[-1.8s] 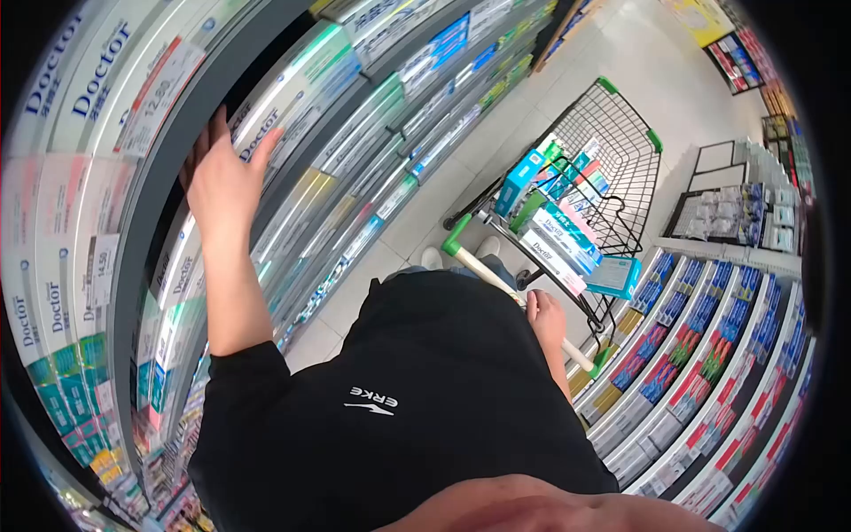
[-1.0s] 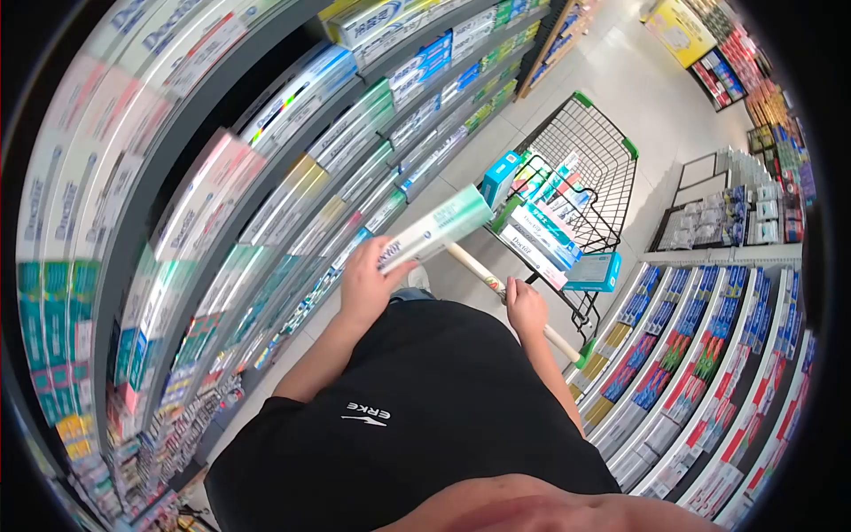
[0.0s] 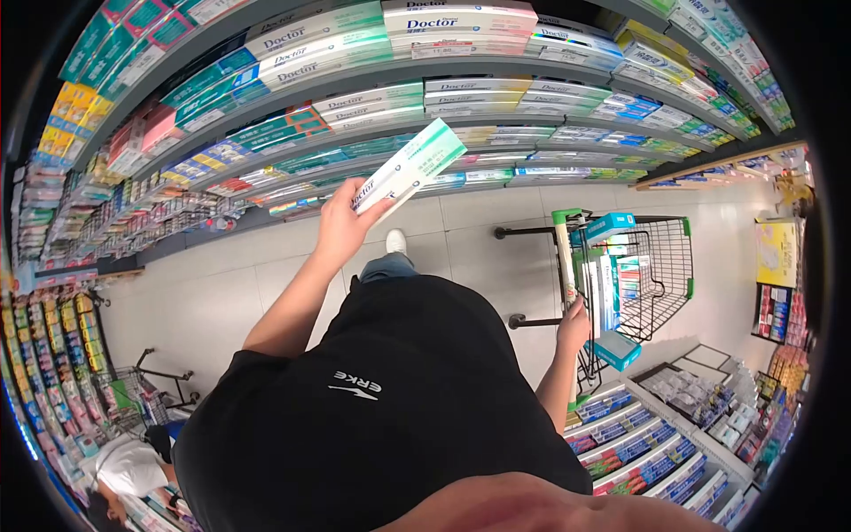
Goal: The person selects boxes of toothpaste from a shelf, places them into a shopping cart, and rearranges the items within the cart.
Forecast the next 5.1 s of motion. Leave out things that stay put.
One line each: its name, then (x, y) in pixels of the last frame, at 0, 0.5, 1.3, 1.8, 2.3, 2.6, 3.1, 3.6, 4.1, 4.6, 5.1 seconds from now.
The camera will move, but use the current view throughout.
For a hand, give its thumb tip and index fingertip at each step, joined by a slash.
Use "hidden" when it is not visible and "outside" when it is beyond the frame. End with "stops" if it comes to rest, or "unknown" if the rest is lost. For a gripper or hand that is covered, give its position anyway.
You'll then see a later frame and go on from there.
shopping cart with green trim: (628, 282) (621, 243) (621, 243) (621, 243) (621, 243) (621, 243) (621, 243) (621, 243) (629, 289) (643, 291) (642, 285)
white and green Doctor toothpaste box: (408, 168) (422, 155) (330, 91) (322, 33) (336, 28) (333, 29) (331, 35) (318, 40) stops
white and blue Doctor toothpaste box: (606, 290) (606, 290) (606, 290) (606, 290) (606, 290) (606, 290) (606, 290) (606, 290) (606, 290) (601, 279) (650, 300)
left hand: (389, 203)/(370, 188) (388, 167)/(382, 163) (298, 123)/(283, 91) (291, 59)/(285, 28) (350, 27)/(340, 13) (346, 20)/(342, 13) (342, 21)/(334, 8) (325, 21)/(313, 2) (575, 260)/(584, 242) (592, 270)/(593, 251) (592, 264)/(595, 248)
right hand: (579, 297)/(575, 304) (533, 199)/(554, 186) (531, 180)/(533, 174) (538, 155)/(547, 138) (413, 27)/(419, 5) (404, 29)/(412, 10) (392, 29)/(415, 5) (554, 224)/(572, 213) (576, 336)/(564, 352) (598, 307)/(609, 307) (659, 297)/(680, 297)

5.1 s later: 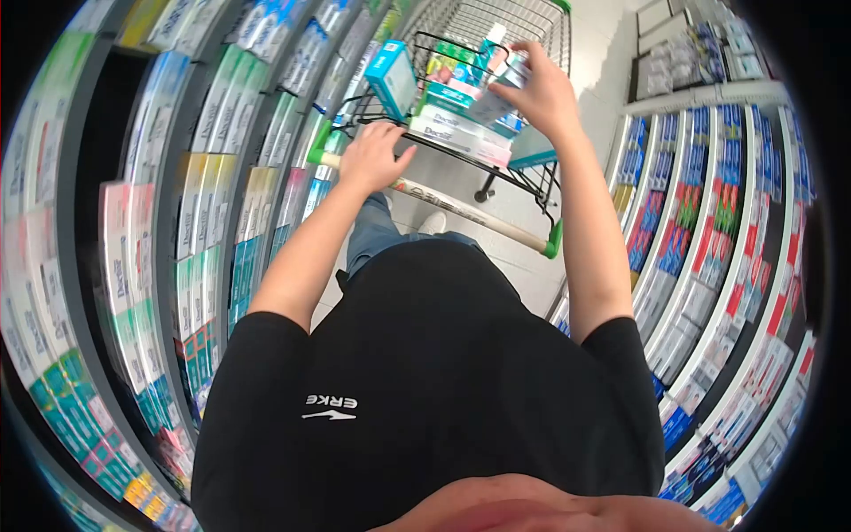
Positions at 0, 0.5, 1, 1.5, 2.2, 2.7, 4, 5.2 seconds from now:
shopping cart with green trim: (472, 93) (443, 74) (443, 74) (465, 70) (474, 60) (482, 65) (451, 74) (446, 77)
white and blue Doctor toothpaste box: (500, 90) (445, 212) (192, 90) (124, 104) (138, 94) (145, 92) (132, 114) (135, 116)
left hand: (412, 149)/(400, 130) (365, 190)/(389, 137) (175, 162)/(143, 128) (124, 147)/(95, 135) (140, 136)/(111, 131) (148, 122)/(117, 128) (118, 179)/(101, 182) (85, 208)/(77, 206)
right hand: (494, 84)/(516, 49) (515, 202)/(548, 150) (488, 178)/(502, 137) (474, 193)/(478, 194) stops

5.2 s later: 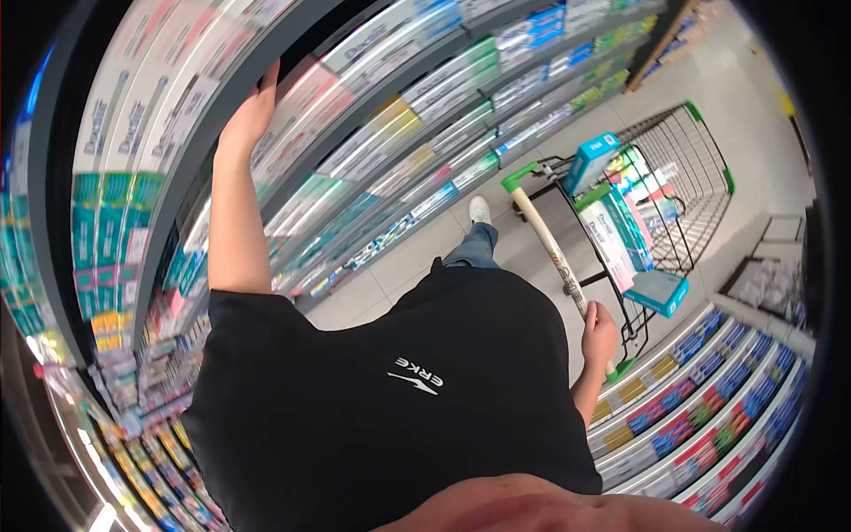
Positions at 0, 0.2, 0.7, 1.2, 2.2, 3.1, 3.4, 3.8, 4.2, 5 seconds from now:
shopping cart with green trim: (638, 213) (637, 210) (635, 207) (634, 196) (624, 209) (629, 223) (647, 237) (658, 249) (653, 256) (585, 309)
teal and blue toothpaste box: (629, 231) (629, 231) (629, 231) (629, 231) (629, 231) (629, 231) (629, 231) (629, 231) (608, 236) (504, 285)
left hand: (280, 62)/(265, 52) (255, 102)/(239, 92) (276, 116)/(257, 101) (200, 191)/(190, 182) (206, 175)/(197, 164) (201, 171)/(189, 162) (519, 188)/(519, 167) (573, 221)/(565, 201) (552, 236)/(548, 218) (486, 297)/(492, 238)
right hand: (591, 304)/(589, 307) (592, 304)/(590, 308) (593, 302)/(590, 317) (592, 301)/(590, 318) (590, 297)/(588, 310) (591, 301)/(589, 304) (587, 300)/(583, 311) (619, 274)/(618, 290) (619, 283)/(639, 262) (495, 336)/(541, 308)

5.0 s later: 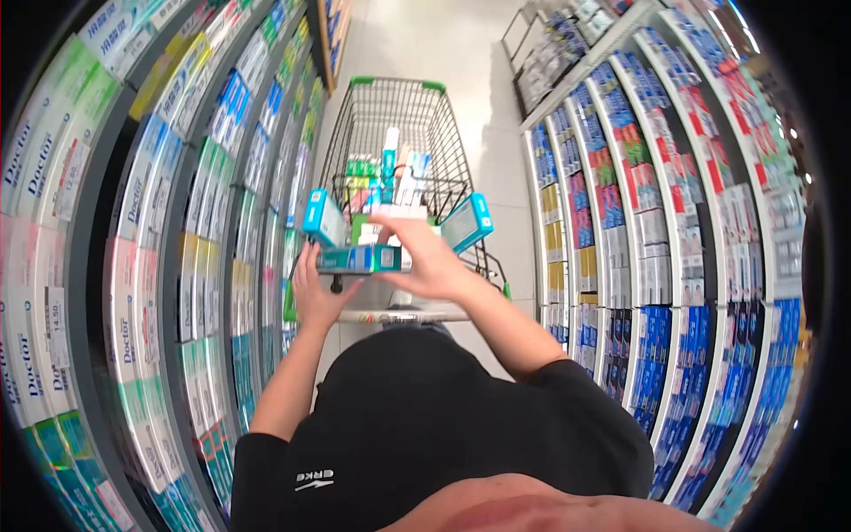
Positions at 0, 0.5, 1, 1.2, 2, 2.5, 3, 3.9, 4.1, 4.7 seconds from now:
shopping cart with green trim: (399, 186) (391, 234) (398, 258) (401, 274) (430, 360) (428, 405) (381, 446) (379, 463) stops
teal and blue toothpaste box: (359, 259) (371, 285) (366, 289) (369, 298) (380, 367) (385, 406) (378, 454) (173, 523) (168, 513) (171, 504)
left hand: (364, 285)/(320, 246) (349, 313)/(334, 300) (357, 328)/(334, 312) (359, 341)/(336, 325) (380, 406)/(357, 398) (385, 439)/(363, 431) (378, 476)/(354, 464) outside outside outside/(144, 526)
right hand: (383, 278)/(374, 218) (424, 327)/(436, 315) (420, 342)/(432, 344) (423, 353)/(434, 353) (445, 409)/(451, 404) (448, 439)/(456, 432) (436, 464)/(447, 458) (429, 494)/(440, 487) stops

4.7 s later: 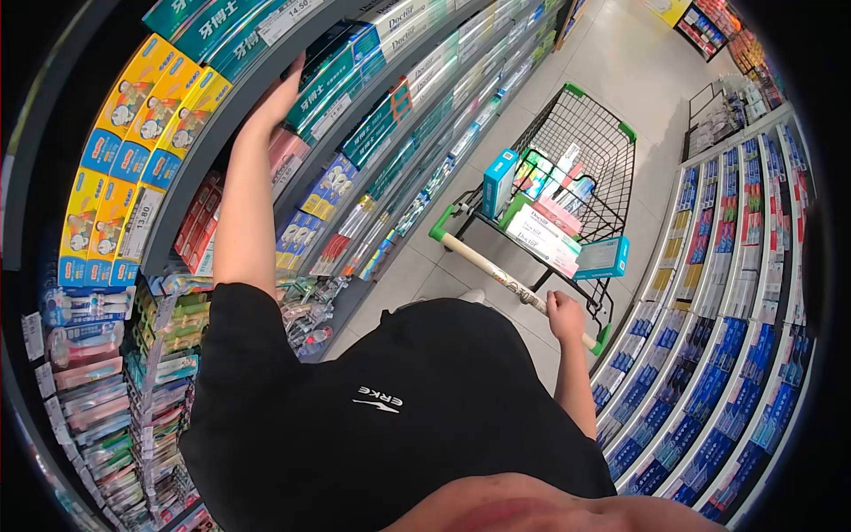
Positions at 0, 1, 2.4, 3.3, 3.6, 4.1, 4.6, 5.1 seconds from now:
shopping cart with green trim: (561, 189) (568, 189) (570, 202) (574, 180) (577, 181) (584, 192) (581, 199) (578, 205)
white and green Doctor toothpaste box: (410, 13) (410, 13) (410, 13) (410, 13) outside (524, 198) (547, 224) (541, 222)
teal and blue toothpaste box: (326, 73) (308, 69) (553, 221) (566, 211) stops
left hand: (301, 55)/(277, 48) (289, 46)/(259, 42) (506, 241)/(499, 209) (475, 74)/(456, 41) (398, 21)/(376, 0) (489, 187)/(509, 172) (510, 248)/(497, 230) (504, 246)/(485, 243)
right hand: (549, 294)/(552, 305) (548, 292)/(552, 303) (569, 246)/(578, 233) (550, 270)/(555, 274) (549, 271)/(552, 276) (562, 268)/(593, 239) (582, 254)/(591, 237) (575, 250)/(580, 242)

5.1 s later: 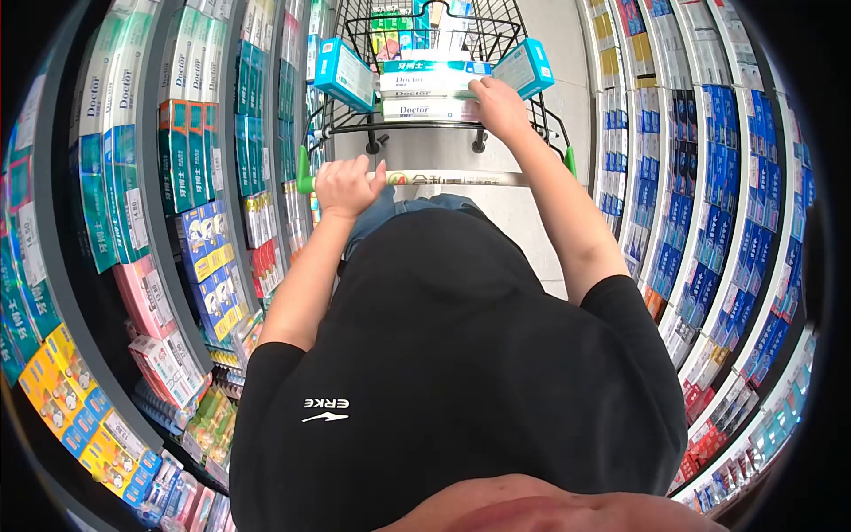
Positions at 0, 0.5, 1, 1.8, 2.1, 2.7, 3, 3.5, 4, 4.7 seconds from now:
shopping cart with green trim: (432, 60) (420, 35) outside outside outside outside outside outside outside outside
white and green Doctor toothpaste box: (432, 84) outside stops
left hand: (382, 164)/(360, 175) (374, 148)/(358, 159) (368, 99)/(353, 114) (360, 20)/(343, 30) outside outside outside outside outside unknown
right hand: (475, 102)/(475, 89) (466, 126)/(483, 134) (457, 83)/(479, 100) (444, 21)/(462, 37) (446, 1)/(464, 18) outside/(463, 5) outside/(463, 4) outside/(466, 3) outside outside

